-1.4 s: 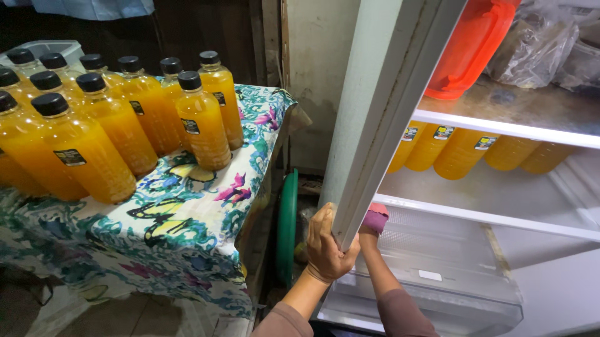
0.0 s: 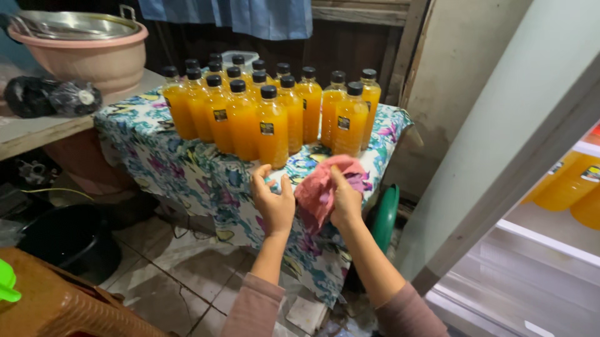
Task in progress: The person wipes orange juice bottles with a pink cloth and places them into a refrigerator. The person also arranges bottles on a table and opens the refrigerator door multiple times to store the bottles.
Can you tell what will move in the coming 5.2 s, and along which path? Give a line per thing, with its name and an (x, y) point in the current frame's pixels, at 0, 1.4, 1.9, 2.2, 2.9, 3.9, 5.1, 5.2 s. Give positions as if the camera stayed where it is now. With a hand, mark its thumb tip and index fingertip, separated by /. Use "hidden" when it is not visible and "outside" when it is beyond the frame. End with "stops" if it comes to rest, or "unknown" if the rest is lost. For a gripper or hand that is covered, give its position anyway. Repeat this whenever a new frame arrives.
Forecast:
pink cloth: (323, 190) (341, 198) (357, 218) (361, 237) (322, 293) (343, 264) (376, 253) (370, 253)
orange juice bottle with black cap: (273, 131) (284, 210) (334, 264) (336, 264) (313, 245) (339, 304) (352, 285) (355, 273)
left hand: (285, 175)/(269, 166) (291, 217)/(278, 197) (312, 249)/(330, 238) (313, 246)/(331, 233) (307, 253)/(310, 230) (329, 284)/(345, 271) (330, 258)/(342, 245) (354, 285)/(340, 244)
right hand: (337, 168)/(335, 163) (381, 196)/(341, 175) (331, 222)/(324, 198) (333, 234)/(339, 204) (309, 285)/(337, 249) (322, 280)/(326, 251) (349, 247)/(350, 222) (350, 247)/(356, 219)

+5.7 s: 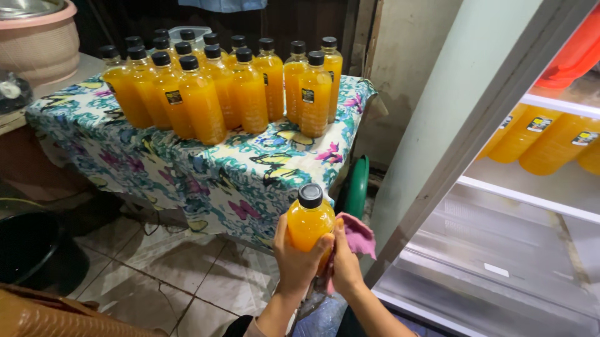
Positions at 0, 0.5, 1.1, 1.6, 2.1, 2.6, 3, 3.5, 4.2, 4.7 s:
pink cloth: (355, 239) (381, 257) (449, 283) (451, 245) (438, 225) (448, 217) (440, 215) (436, 207) (435, 215) (462, 214)
orange juice bottle with black cap: (310, 227) (370, 214) (439, 233) (453, 201) (464, 165) (439, 190) stops
left hand: (333, 236)/(306, 215) (364, 247)/(337, 215) (411, 254)/(401, 216) (428, 200)/(411, 174) stops
right hand: (340, 225)/(316, 233) (361, 241)/(352, 235) (399, 275)/(406, 270) (414, 231)/(418, 233) (410, 211)/(428, 195) (432, 205)/(432, 201) (427, 195)/(422, 199) (414, 198)/(408, 198) (419, 196)/(417, 199) (446, 203)/(441, 211)

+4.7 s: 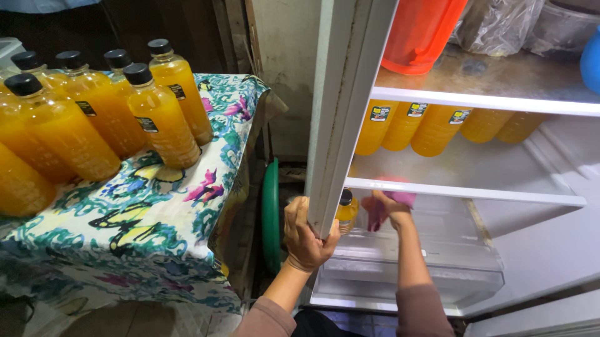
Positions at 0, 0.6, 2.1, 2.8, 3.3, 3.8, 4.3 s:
pink cloth: (389, 203) (367, 224) (202, 292) (181, 186) (186, 183) (161, 186) outside
orange juice bottle with black cap: (346, 212) (349, 203) (331, 223) stops
orange juice bottle with black cap: (161, 120) (161, 120) (161, 120) (161, 120) (149, 103) (3, 224) outside
left hand: (335, 222)/(307, 199) (335, 221)/(308, 198) (185, 275)/(185, 265) (152, 138)/(127, 132) (175, 124)/(139, 114) (36, 238)/outside outside/(53, 297)
right hand: (372, 195)/(369, 203) (345, 218)/(351, 214) (237, 257)/(205, 252) (181, 168)/(170, 151) (179, 163)/(168, 162) (171, 170)/(158, 163) outside/(1, 287)

